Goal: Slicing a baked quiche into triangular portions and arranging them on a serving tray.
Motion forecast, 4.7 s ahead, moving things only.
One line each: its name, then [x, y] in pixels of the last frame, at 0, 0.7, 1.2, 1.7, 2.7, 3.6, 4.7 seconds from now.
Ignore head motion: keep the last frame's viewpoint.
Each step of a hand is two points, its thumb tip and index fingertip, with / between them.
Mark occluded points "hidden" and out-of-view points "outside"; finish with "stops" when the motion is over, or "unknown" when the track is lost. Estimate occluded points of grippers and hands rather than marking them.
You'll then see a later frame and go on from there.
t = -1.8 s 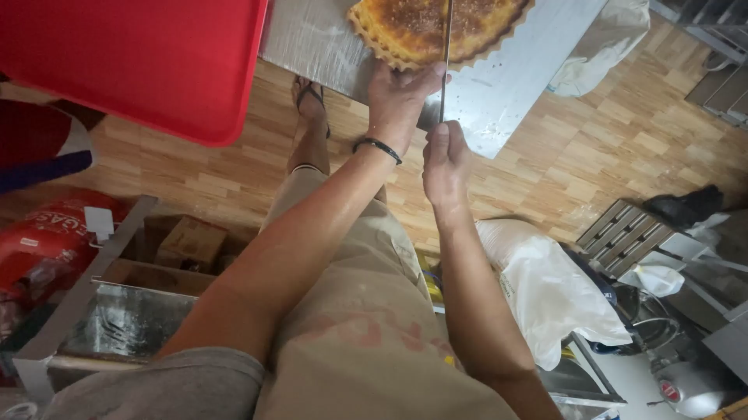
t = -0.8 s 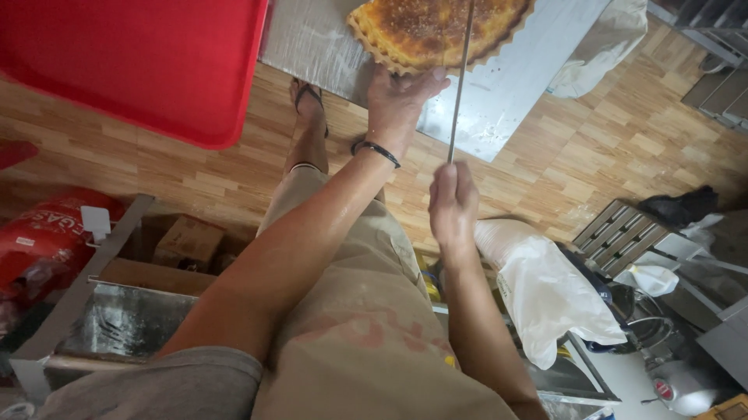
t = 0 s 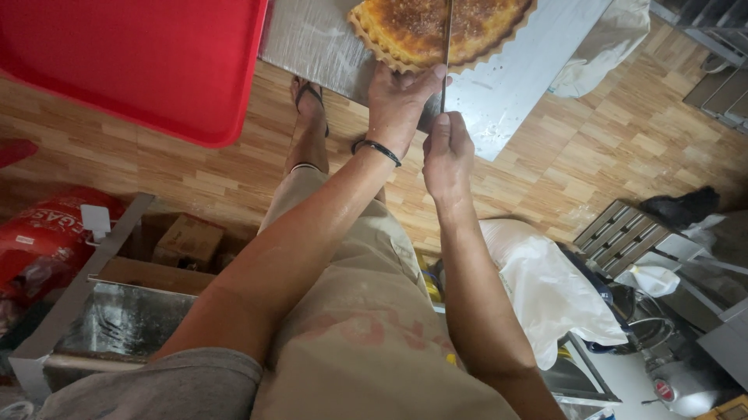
long knife with black handle: [446, 58] [443, 83] [450, 55] [446, 63] [451, 63] [445, 87] [444, 83]
left hand: [441, 69]/[411, 59] [439, 70]/[398, 56] [440, 69]/[406, 68] [440, 71]/[408, 63] [441, 70]/[398, 54] [440, 70]/[402, 59] [440, 70]/[393, 59]
right hand: [444, 115]/[435, 138] [443, 146]/[431, 167] [448, 110]/[439, 134] [446, 121]/[431, 143] [450, 120]/[436, 143] [443, 152]/[434, 173] [442, 146]/[431, 166]

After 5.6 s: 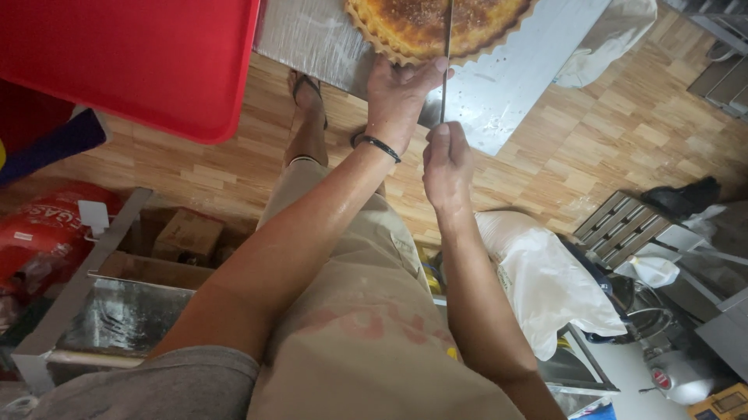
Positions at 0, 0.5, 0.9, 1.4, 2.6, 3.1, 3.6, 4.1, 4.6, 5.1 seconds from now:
long knife with black handle: [446, 65] [445, 59] [447, 59] [445, 59] [446, 49] [445, 52] [443, 46] [438, 87] [434, 99] [475, 209]
left hand: [444, 62]/[411, 60] [442, 61]/[406, 62] [444, 62]/[416, 56] [443, 62]/[405, 64] [441, 57]/[410, 59] [442, 57]/[408, 54] [444, 57]/[410, 54] [444, 70]/[408, 64] [445, 62]/[401, 66] [358, 107]/[348, 99]
right hand: [444, 123]/[433, 147] [443, 117]/[431, 142] [444, 111]/[432, 135] [443, 120]/[432, 144] [442, 109]/[431, 133] [443, 106]/[429, 131] [441, 104]/[427, 125] [442, 95]/[422, 99] [441, 124]/[428, 115] [489, 258]/[497, 253]

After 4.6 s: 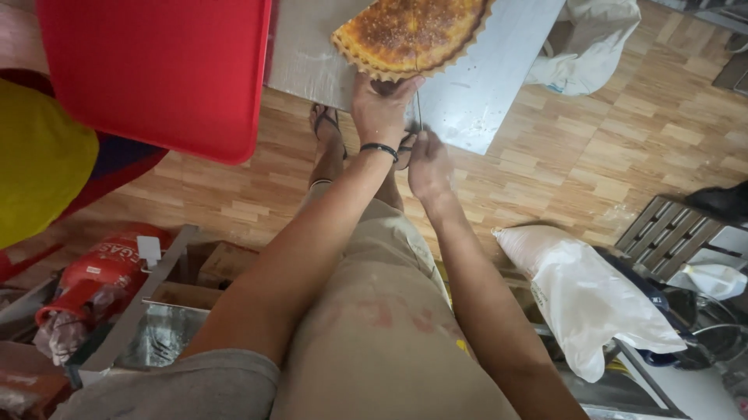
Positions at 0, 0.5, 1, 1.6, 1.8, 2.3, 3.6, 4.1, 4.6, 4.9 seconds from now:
long knife with black handle: [418, 111] [466, 204] [460, 278] [393, 419] [429, 416] outside outside outside [714, 150] outside
left hand: [420, 78]/[384, 86] [353, 125]/[347, 121] [421, 262]/[441, 239] outside outside outside [406, 159]/[409, 120] [449, 20]/outside [747, 31]/outside outside
right hand: [425, 131]/[417, 127] [486, 251]/[493, 245] [478, 329]/[491, 315] outside outside outside outside [670, 126]/[655, 115] [730, 217]/[717, 201] outside

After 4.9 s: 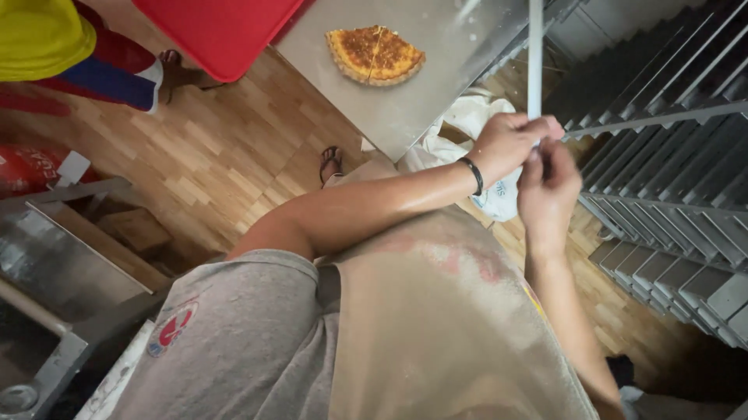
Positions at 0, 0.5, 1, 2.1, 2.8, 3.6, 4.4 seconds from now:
long knife with black handle: [535, 72] [534, 38] hidden hidden [419, 89] [410, 91] [408, 88]
left hand: [554, 115]/[558, 127] [399, 166]/[408, 152] [329, 129]/[334, 122] [464, 162]/[466, 151] [400, 79]/[395, 90] [400, 76]/[393, 82] [399, 75]/[393, 84]
right hand: [538, 151]/[533, 146] [563, 85]/[570, 67] outside [547, 157]/[532, 151] [428, 115]/[419, 121] [419, 113]/[414, 126] [420, 115]/[418, 131]

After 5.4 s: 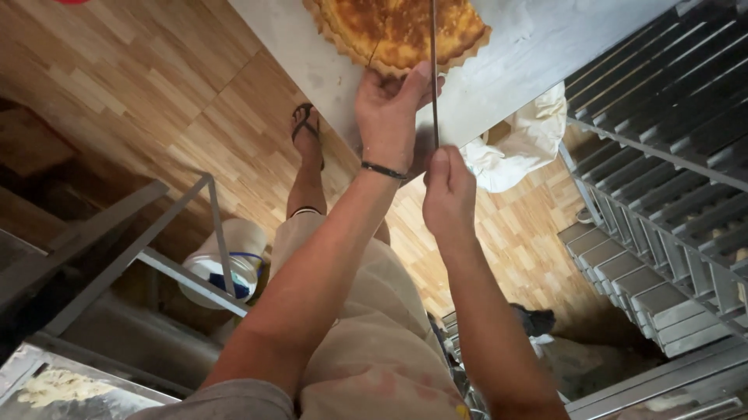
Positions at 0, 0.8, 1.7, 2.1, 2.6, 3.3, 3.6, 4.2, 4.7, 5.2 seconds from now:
left hand: [425, 67]/[408, 75] [425, 67]/[408, 72] [427, 66]/[410, 66] [426, 64]/[409, 62] [426, 62]/[413, 65] [427, 64]/[412, 71] [427, 64]/[413, 61] [426, 65]/[410, 61] [426, 64]/[408, 64] [427, 65]/[408, 70]

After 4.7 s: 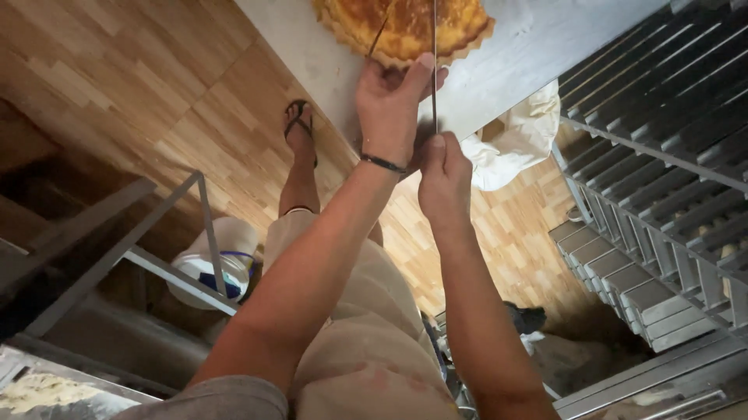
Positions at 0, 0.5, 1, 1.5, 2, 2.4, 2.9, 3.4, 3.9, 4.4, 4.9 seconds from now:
long knife with black handle: [434, 72] [436, 75] [434, 80] [443, 121] [440, 67] [438, 62] [435, 62] [436, 70] [436, 101] [454, 65] [439, 61]
right hand: [440, 138]/[430, 160] [440, 141]/[430, 161] [439, 146]/[430, 167] [445, 179]/[432, 199] [444, 130]/[433, 154] [442, 125]/[429, 146] [442, 126]/[430, 150] [440, 137]/[430, 162] [441, 172]/[426, 192] [454, 138]/[436, 162] [446, 125]/[437, 155]

